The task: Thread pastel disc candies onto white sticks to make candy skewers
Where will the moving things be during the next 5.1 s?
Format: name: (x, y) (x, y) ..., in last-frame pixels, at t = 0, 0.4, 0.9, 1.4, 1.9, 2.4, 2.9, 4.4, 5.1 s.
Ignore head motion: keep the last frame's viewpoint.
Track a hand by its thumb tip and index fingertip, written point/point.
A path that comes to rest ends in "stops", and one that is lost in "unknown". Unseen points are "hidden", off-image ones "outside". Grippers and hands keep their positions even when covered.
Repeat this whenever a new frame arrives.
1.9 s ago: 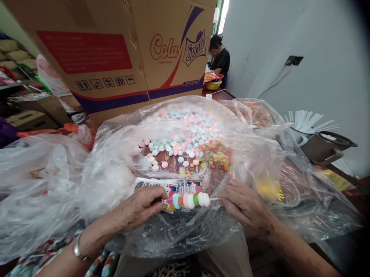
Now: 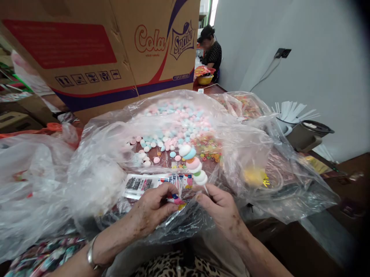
pastel candy skewer: (194, 164) (187, 165) (180, 168) (191, 189) (188, 192) (188, 200) (189, 203) (178, 206) (174, 188)
printed clear candy wrapper: (172, 202) (177, 198) (175, 198) (153, 202) (152, 203) (151, 208) (151, 211) (164, 207) (156, 174)
left hand: (179, 204)/(179, 200) (182, 203)/(177, 200) (174, 203)/(173, 215) (157, 202)/(158, 211) (156, 205)/(154, 212) (161, 210)/(157, 216) (162, 209)/(156, 212) (185, 222)/(190, 209) (156, 168)/(159, 156)
right hand: (196, 196)/(192, 195) (189, 195)/(188, 201) (183, 195)/(181, 189) (220, 193)/(212, 199) (218, 191)/(213, 197) (216, 192)/(214, 197) (218, 195)/(215, 198) (202, 211)/(203, 222) (193, 206)/(192, 217)

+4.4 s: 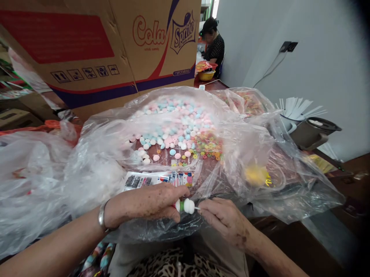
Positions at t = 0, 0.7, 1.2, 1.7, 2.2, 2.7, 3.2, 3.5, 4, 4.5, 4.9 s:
pastel candy skewer: (177, 205) (172, 187) (168, 182) (167, 175) (159, 174) (160, 176) (159, 169) (159, 173) (162, 170) (162, 172) (159, 171)
printed clear candy wrapper: (162, 206) (154, 173) (155, 169) (161, 169) (152, 165) (155, 169) (154, 162) (155, 166) (159, 165) (160, 169) (158, 169)
left hand: (183, 221)/(189, 208) (153, 167)/(157, 154) (166, 155)/(162, 165) (179, 164)/(175, 172) (159, 152)/(156, 158) (156, 148)/(155, 155) (165, 154)/(163, 160) (161, 150)/(158, 159) (165, 153)/(164, 159) (166, 154)/(161, 161) (166, 154)/(160, 164)
right hand: (201, 210)/(202, 220) (192, 205)/(191, 216) (195, 202)/(184, 200) (179, 192)/(179, 205) (180, 201)/(177, 210) (172, 204)/(169, 216) (180, 196)/(175, 203) (179, 201)/(173, 207) (173, 197)/(173, 210) (176, 196)/(172, 207) (175, 192)/(170, 194)

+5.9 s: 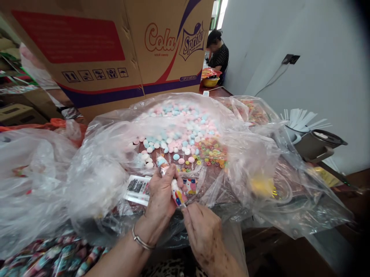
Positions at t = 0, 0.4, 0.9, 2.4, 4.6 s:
pastel candy skewer: (171, 179) (168, 175) (172, 205) (179, 211) (189, 222)
printed clear candy wrapper: (171, 179) (168, 175) (172, 205) (179, 211) (189, 222)
left hand: (179, 163)/(172, 172) (168, 168)/(170, 172) (180, 219)/(187, 210) (186, 193)/(184, 195) (205, 212)/(194, 221)
right hand: (187, 209)/(185, 222) (194, 199)/(198, 216) (203, 210)/(221, 219) (184, 196)/(186, 201) unknown

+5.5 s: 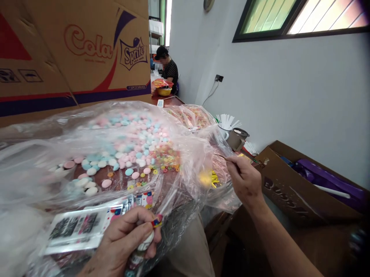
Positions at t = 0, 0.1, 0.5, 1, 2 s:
pastel candy skewer: (142, 246) (151, 245) (143, 238) (133, 253) (148, 200)
printed clear candy wrapper: (142, 246) (151, 245) (143, 238) (133, 253) (148, 200)
gold twist tie: (227, 158) (201, 179) (159, 208) hidden hidden
left hand: (159, 220)/(155, 233) (165, 218)/(161, 230) (154, 210)/(150, 213) (156, 232)/(158, 234) (150, 207)/(155, 214)
right hand: (225, 165)/(219, 165) (207, 178)/(201, 178) (163, 210)/(161, 225) (151, 235)/(148, 236) (159, 181)/(155, 188)

